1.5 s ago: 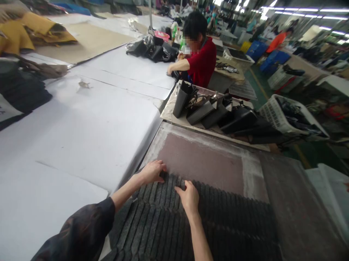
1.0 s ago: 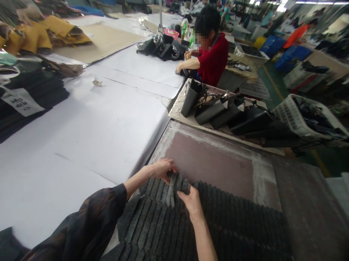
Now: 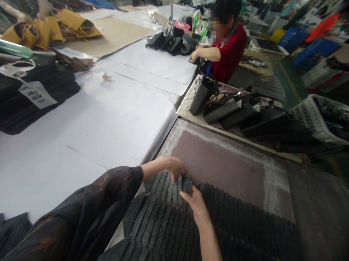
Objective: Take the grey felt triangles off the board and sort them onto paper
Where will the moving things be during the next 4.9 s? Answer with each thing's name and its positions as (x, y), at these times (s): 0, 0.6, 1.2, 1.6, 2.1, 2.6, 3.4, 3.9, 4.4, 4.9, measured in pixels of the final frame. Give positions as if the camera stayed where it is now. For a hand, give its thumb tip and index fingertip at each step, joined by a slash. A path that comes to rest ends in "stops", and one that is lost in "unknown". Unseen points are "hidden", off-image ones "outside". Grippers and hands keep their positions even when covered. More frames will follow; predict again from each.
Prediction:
bunch of grey felt triangles: (173, 188) (168, 186) (167, 184) (168, 184) (170, 180) (159, 177) (85, 160) (92, 157) (101, 152) (109, 149)
left hand: (173, 183)/(180, 177) (164, 177)/(170, 172) (159, 176)/(166, 175) (162, 178)/(167, 174) (161, 180)/(163, 172) (145, 179)/(141, 175) (66, 168)/(71, 173) (74, 158)/(74, 160) (87, 151)/(88, 151) (77, 148)/(80, 151)
right hand: (180, 191)/(181, 182) (173, 189)/(174, 180) (171, 191)/(172, 179) (169, 189)/(171, 179) (167, 186)/(169, 181) (156, 181)/(157, 176) (78, 152)/(76, 142) (96, 145)/(94, 139) (105, 151)/(104, 140) (111, 146)/(110, 140)

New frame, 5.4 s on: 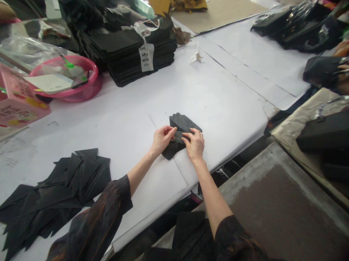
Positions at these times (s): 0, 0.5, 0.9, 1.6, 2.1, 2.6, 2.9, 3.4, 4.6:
bunch of grey felt triangles: (179, 136) (182, 135) (183, 134) (180, 133) (186, 134) stops
right hand: (184, 137)/(183, 134) (189, 138)/(186, 137) (186, 141)/(185, 139) (179, 147)/(179, 145) (198, 161)/(194, 158) outside outside outside outside

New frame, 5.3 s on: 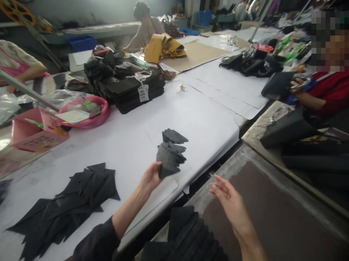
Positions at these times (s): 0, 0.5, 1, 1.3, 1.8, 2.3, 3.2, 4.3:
bunch of grey felt triangles: (167, 161) (149, 137) stops
left hand: (162, 163)/(165, 160) (153, 170)/(151, 167) outside outside outside outside outside outside
right hand: (214, 186)/(214, 177) outside/(252, 254) outside outside outside outside outside outside

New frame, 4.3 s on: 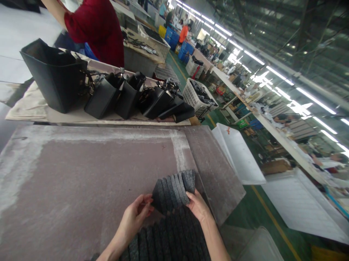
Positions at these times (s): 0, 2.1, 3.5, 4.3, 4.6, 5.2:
bunch of grey felt triangles: (174, 191) outside hidden hidden hidden hidden
left hand: (152, 202)/(152, 197) outside outside outside outside outside
right hand: (187, 193)/(185, 186) outside outside outside outside outside

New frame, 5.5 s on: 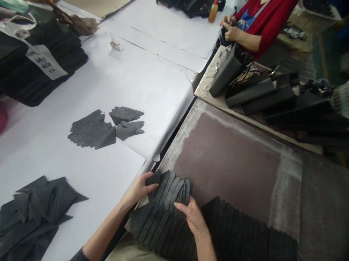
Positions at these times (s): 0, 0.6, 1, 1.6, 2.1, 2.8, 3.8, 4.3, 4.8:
bunch of grey felt triangles: (169, 190) (168, 189) (166, 188) (166, 186) (165, 186) (165, 185) (105, 148) (107, 145) (107, 145)
left hand: (159, 185)/(156, 183) (157, 184)/(154, 181) (157, 183)/(156, 179) (157, 183)/(157, 178) (157, 184)/(159, 178) (155, 189)/(157, 185) (98, 153)/(107, 155) (113, 158)/(118, 161) (140, 192)/(144, 188)
right hand: (176, 204)/(176, 191) (173, 200)/(173, 190) (170, 195)/(171, 186) (165, 191)/(166, 185) (163, 191)/(164, 182) (160, 196)/(162, 185) (103, 154)/(104, 143) (127, 141)/(123, 135) (178, 207)/(178, 204)

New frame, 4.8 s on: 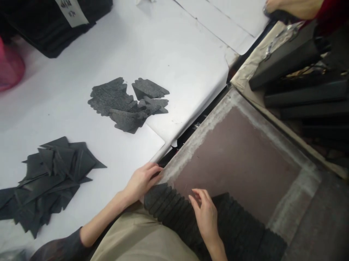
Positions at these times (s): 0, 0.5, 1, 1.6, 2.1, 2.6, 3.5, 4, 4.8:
bunch of grey felt triangles: (170, 209) (170, 209) (168, 208) (168, 207) (168, 208) (169, 208) (165, 206) (164, 205) (167, 207)
left hand: (160, 175)/(163, 172) (156, 192)/(155, 182) (156, 192)/(152, 188) (153, 192)/(152, 186) (157, 197)/(154, 188) (157, 198)/(155, 188) (152, 199)/(149, 189) (153, 198)/(150, 191) (153, 197)/(152, 193)
right hand: (192, 195)/(192, 193) (192, 225)/(198, 220) (191, 228)/(198, 226) (197, 228)/(201, 229) (203, 230)/(200, 236) (206, 229)/(203, 226) (192, 231)/(195, 230) (188, 227)/(188, 231) (181, 223)/(182, 216)

